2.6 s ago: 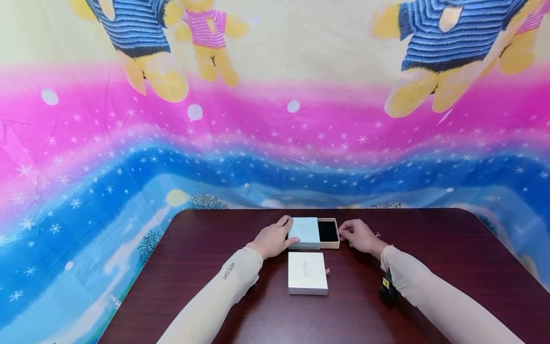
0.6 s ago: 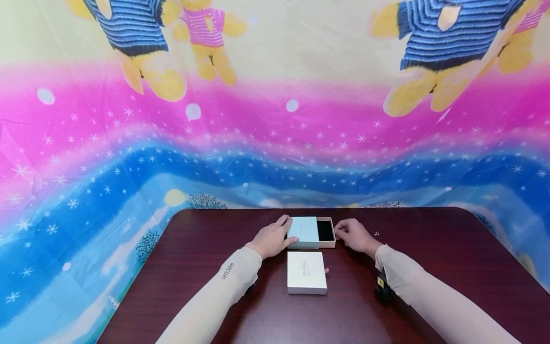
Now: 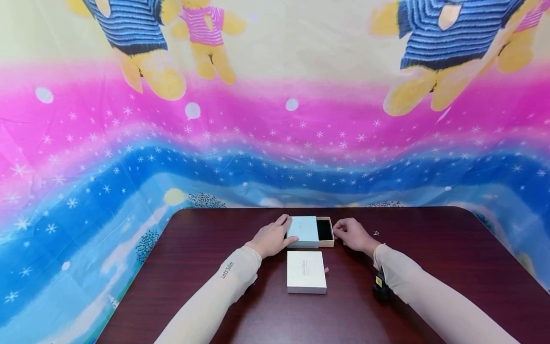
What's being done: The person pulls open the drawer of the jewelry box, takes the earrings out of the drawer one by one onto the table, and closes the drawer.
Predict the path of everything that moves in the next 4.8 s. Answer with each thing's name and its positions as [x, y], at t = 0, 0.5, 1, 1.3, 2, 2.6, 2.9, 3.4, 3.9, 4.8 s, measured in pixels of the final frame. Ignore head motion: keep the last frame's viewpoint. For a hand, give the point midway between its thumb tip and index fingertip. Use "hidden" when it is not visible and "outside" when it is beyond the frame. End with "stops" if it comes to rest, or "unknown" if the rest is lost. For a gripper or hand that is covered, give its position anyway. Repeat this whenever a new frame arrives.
right hand: [336, 233] [335, 233] [334, 233] [333, 234] [332, 233] [329, 233] [328, 233] [325, 233] [321, 233] [320, 233]

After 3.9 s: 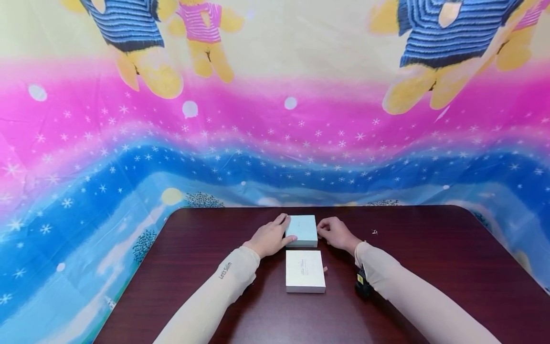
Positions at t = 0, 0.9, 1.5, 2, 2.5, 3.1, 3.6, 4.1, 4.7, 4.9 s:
right hand: [320, 232] [319, 233] [320, 232] [320, 232] [320, 232] [326, 226] [331, 223] [332, 227] [332, 234] [332, 237]

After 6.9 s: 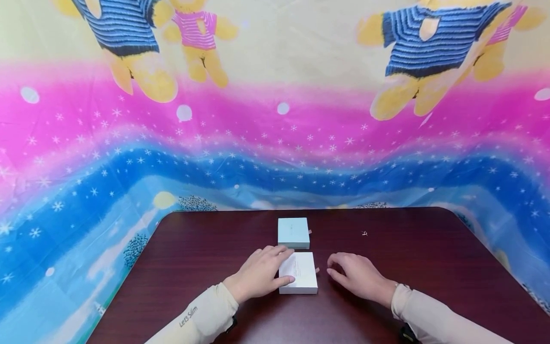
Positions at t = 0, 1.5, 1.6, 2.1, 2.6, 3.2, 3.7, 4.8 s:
right hand: [331, 271] [324, 274] [324, 274] [320, 271] [319, 270] [318, 271] [320, 275] [323, 275]

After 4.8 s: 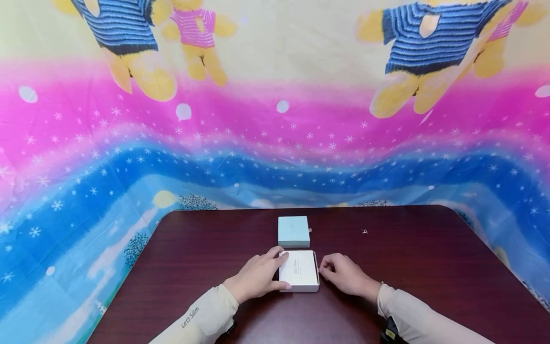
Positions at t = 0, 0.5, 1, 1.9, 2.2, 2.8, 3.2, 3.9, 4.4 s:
right hand: [323, 273] [324, 273] [326, 275] [328, 273] [329, 273] [332, 273] [334, 272] stops

